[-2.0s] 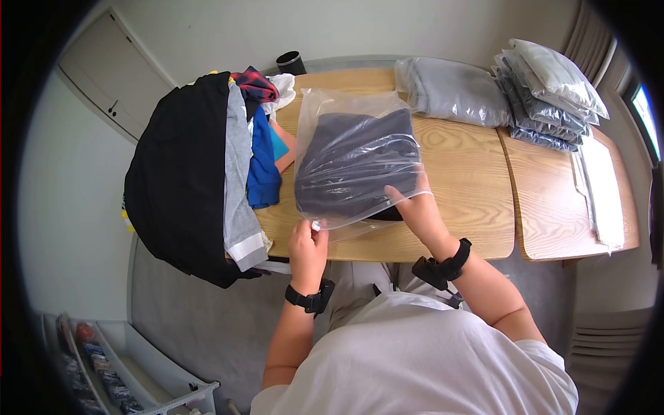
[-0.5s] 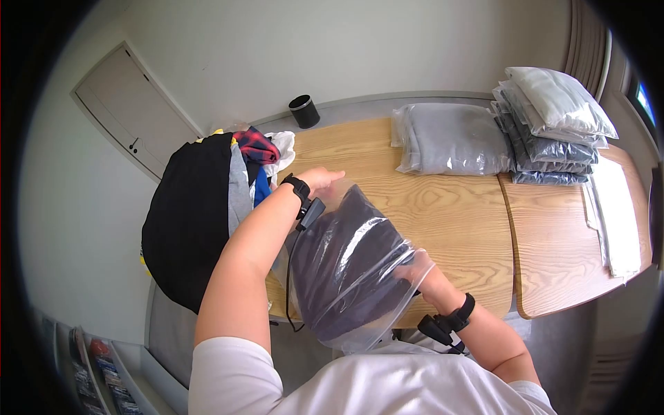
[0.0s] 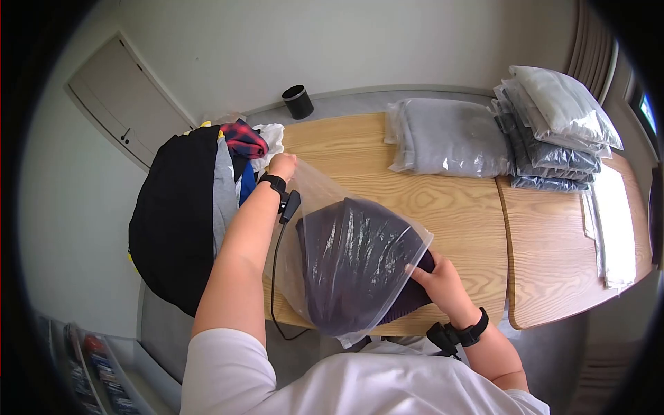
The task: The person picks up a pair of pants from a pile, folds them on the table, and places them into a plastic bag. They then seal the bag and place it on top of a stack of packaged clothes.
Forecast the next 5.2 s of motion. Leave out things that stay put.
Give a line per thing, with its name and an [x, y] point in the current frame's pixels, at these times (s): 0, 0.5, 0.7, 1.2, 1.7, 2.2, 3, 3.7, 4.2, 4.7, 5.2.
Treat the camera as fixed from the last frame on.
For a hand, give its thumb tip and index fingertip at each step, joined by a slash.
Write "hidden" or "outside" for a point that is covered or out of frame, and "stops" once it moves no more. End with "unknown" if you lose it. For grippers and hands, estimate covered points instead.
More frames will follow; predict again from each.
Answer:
folded dark purple pants: [363, 265] [370, 254] [367, 258] [356, 253] [333, 245] [289, 260] [334, 239] [340, 239] [313, 225] [344, 225] [346, 223]
clear plastic zip bag: [348, 252] [342, 239] [338, 242] [333, 240] [327, 249] [307, 272] [350, 259] [353, 260] [326, 256] [357, 258] [360, 255]
left hand: [295, 155]/[297, 164] [273, 229]/[270, 240] [318, 313]/[319, 324] [335, 315]/[342, 325] [358, 331]/[363, 339] [362, 361]/[363, 362] [343, 345]/[347, 351] [347, 348]/[348, 355] [342, 359]/[337, 365] [340, 349]/[337, 357] [340, 350]/[337, 359]
right hand: [407, 268]/[409, 259] [417, 260]/[415, 254] [415, 265]/[410, 259] [399, 270]/[393, 262] [365, 268]/[363, 264] [320, 287]/[309, 293] [380, 254]/[383, 243] [387, 239]/[371, 237] [354, 217]/[341, 222] [390, 222]/[378, 221] [398, 228]/[399, 216]

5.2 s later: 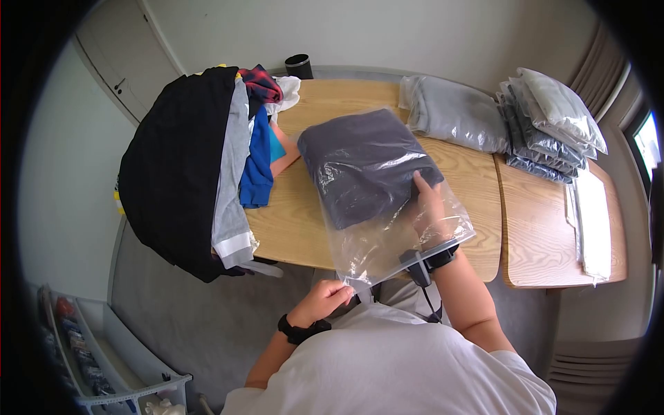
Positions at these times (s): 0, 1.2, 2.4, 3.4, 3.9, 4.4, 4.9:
folded dark purple pants: [365, 164] [359, 167] [366, 199] [370, 207] [368, 212] [365, 214] [368, 207]
clear plastic zip bag: [379, 193] [369, 203] [368, 215] [371, 215] [367, 214] [363, 211] [358, 219]
left hand: [350, 291]/[344, 302] [311, 220]/[314, 236] [295, 254]/[307, 261] [296, 266]/[301, 255] [358, 255]/[358, 209] [359, 255]/[358, 211] [284, 226]/[286, 219]
right hand: [415, 173]/[414, 165] [436, 198]/[433, 210] [447, 240]/[438, 251] [378, 244]/[373, 221] [376, 245]/[376, 211] [375, 245]/[374, 211] [371, 240]/[366, 208]

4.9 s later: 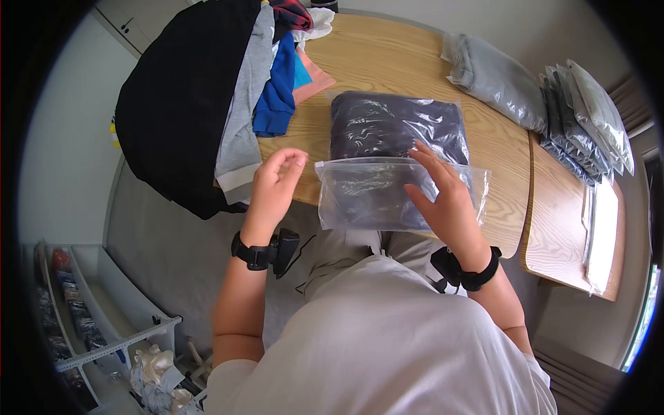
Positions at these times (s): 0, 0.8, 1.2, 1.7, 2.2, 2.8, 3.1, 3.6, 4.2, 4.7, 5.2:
folded dark purple pants: [398, 154] [398, 154] [398, 154] [398, 154] [401, 154] [415, 111] [410, 104] [414, 171] stops
clear plastic zip bag: [398, 163] [402, 161] [398, 161] [419, 162] [408, 156] [433, 111] [423, 102] [421, 173] [418, 159] [415, 156] [425, 167]
left hand: [307, 159]/[309, 152] [324, 161]/[328, 169] [313, 155]/[321, 165] [297, 164]/[308, 161] [340, 220]/[362, 189] [336, 71]/[334, 60] [368, 114]/[354, 69] [380, 128]/[359, 138] [395, 209]/[415, 167] [396, 204]/[413, 166] [381, 186]/[371, 124]
right hand: [409, 189]/[411, 152] [334, 157]/[334, 153] [441, 162]/[440, 156] [478, 215]/[481, 203] [452, 218]/[460, 191] [505, 141]/[509, 113] [489, 123]/[485, 105] [481, 141]/[482, 156] [431, 213]/[422, 169] [431, 209]/[420, 167] [466, 163]/[475, 134]

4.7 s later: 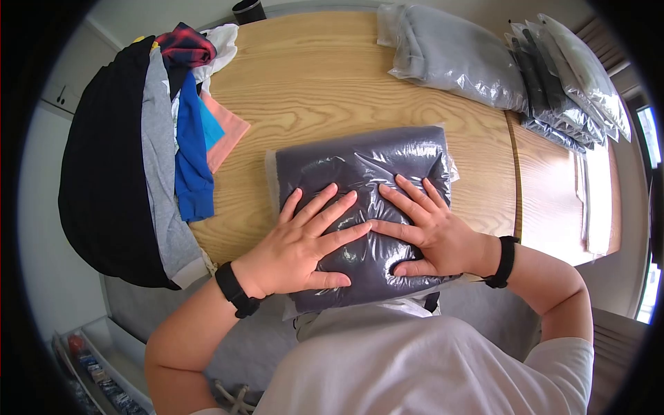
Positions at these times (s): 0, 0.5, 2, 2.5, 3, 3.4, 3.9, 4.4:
folded dark purple pants: [363, 213] [368, 212] [384, 213] [415, 196] [483, 211] [588, 173] hidden [607, 79]
clear plastic zip bag: [363, 213] [377, 229] [396, 230] [428, 216] [509, 247] [605, 190] hidden [616, 85]
left hand: [349, 286]/[363, 228] [327, 272]/[293, 198] [322, 212]/[329, 201] [337, 200]/[350, 197] [407, 263]/[422, 248] [509, 214]/[522, 219] [284, 187]/[329, 186] [240, 216]/[267, 213]
right hand: [395, 275]/[372, 226] [432, 205]/[440, 154] [460, 199]/[464, 173] [457, 339]/[433, 305] [543, 280]/[521, 246] [621, 256]/[615, 205] unknown

